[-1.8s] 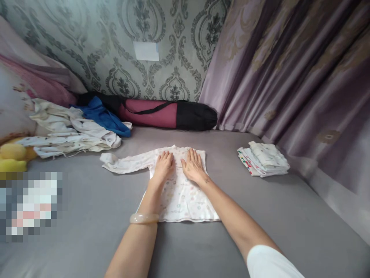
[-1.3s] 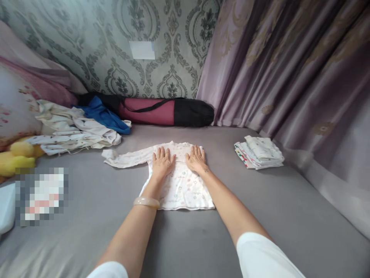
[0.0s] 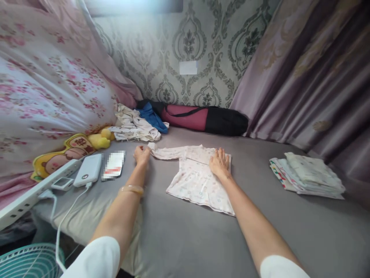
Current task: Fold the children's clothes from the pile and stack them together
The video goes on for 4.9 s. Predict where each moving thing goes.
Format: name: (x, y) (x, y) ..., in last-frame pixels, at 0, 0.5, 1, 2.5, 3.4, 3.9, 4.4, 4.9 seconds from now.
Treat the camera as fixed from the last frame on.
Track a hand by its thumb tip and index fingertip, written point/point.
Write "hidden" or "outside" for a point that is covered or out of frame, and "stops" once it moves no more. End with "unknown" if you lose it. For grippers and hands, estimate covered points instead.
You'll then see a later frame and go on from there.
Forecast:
right hand: (212, 157)/(216, 151) (183, 151)/(185, 148) (179, 152)/(185, 148) (154, 150)/(161, 145) (171, 151)/(178, 146) (181, 154)/(184, 148) (210, 146)/(201, 148) (225, 152)/(216, 155)

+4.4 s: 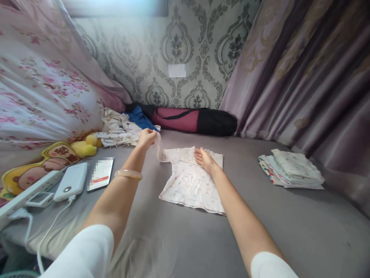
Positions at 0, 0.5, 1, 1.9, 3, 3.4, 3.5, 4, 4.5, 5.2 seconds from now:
white patterned long-sleeved child's shirt: (193, 176) (200, 182) (198, 179) stops
left hand: (156, 134)/(156, 136) (192, 135)/(190, 138) (210, 151)/(210, 154) (181, 157)/(184, 152) (184, 156)/(183, 151) (186, 156)/(184, 149) (189, 153)/(187, 144) (190, 157)/(187, 150) (196, 159)/(193, 152) (187, 150)/(184, 144)
right hand: (202, 148)/(194, 150) (216, 153)/(208, 156) (218, 153)/(211, 154) (218, 163)/(213, 158) (189, 161)/(192, 154) (202, 162)/(207, 154) (197, 159)/(199, 149) (196, 160)/(197, 153) (207, 160)/(211, 154) (213, 157)/(216, 150)

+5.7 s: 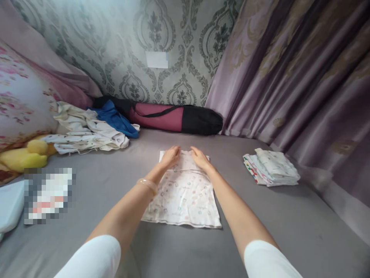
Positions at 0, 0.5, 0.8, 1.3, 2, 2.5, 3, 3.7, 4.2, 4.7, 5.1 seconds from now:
white patterned long-sleeved child's shirt: (184, 185) (185, 185) (184, 185) (182, 185) (182, 185) (181, 187) (182, 187) (182, 186) (184, 173) (184, 165) (185, 160)
left hand: (179, 152)/(181, 150) (175, 152)/(176, 151) (174, 151)/(175, 150) (183, 160)/(180, 152) (156, 172)/(154, 167) (151, 199)/(142, 203) (152, 201)/(149, 194) (140, 211)/(155, 190) (158, 171)/(160, 169) (164, 156)/(165, 159) (163, 150)/(164, 151)
right hand: (193, 152)/(190, 148) (195, 152)/(194, 153) (196, 153)/(195, 153) (188, 160)/(191, 152) (211, 176)/(207, 173) (214, 212)/(220, 221) (215, 212)/(216, 211) (219, 210)/(212, 207) (212, 178)/(208, 176) (211, 160)/(208, 157) (211, 154)/(210, 155)

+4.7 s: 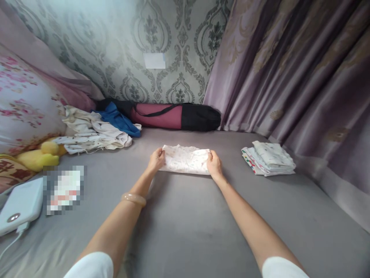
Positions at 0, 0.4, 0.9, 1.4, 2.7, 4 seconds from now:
left hand: (166, 152)/(167, 154) (164, 146)/(166, 147) (165, 147)/(165, 148) (163, 150)/(161, 149) (179, 155)/(174, 149) (154, 157)/(154, 153)
right hand: (210, 154)/(208, 151) (210, 148)/(210, 149) (209, 153)/(204, 150) (209, 155)/(206, 153) (197, 154)/(197, 148) (187, 155)/(191, 148)

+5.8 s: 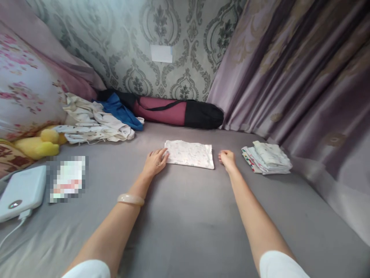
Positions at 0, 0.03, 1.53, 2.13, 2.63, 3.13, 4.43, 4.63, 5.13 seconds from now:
white patterned long-sleeved child's shirt: (189, 154) (189, 154) (190, 152) (183, 150) (176, 151) stops
left hand: (168, 155)/(167, 149) (168, 155)/(168, 150) (191, 151)/(189, 145) (186, 153)/(186, 145) (165, 157)/(166, 154) (161, 151)/(165, 158) (164, 153)/(164, 156) (164, 155)/(164, 157) (158, 155)/(160, 153)

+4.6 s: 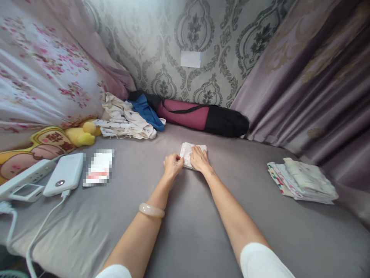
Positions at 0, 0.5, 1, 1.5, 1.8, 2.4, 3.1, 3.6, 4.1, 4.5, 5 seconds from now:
white patterned long-sleeved child's shirt: (193, 156) (193, 156) (192, 156) (192, 157) (193, 157) (194, 157) (199, 159) (240, 157) (221, 165) stops
left hand: (182, 159)/(182, 161) (176, 158)/(178, 156) (173, 158)/(176, 154) (183, 155)/(180, 157) (184, 159)/(180, 158) (189, 158)/(186, 161) (196, 165)/(191, 157) (197, 163)/(193, 160) (194, 162)/(192, 161) (194, 161)/(193, 161) (193, 162)/(195, 160)
right hand: (192, 154)/(192, 148) (182, 151)/(183, 144) (189, 143)/(188, 139) (200, 149)/(198, 145) (207, 158)/(206, 154) (206, 160)/(205, 159) (203, 162)/(203, 157) (242, 158)/(242, 151) (210, 169)/(209, 163) (211, 157)/(215, 147) (209, 160)/(210, 153)

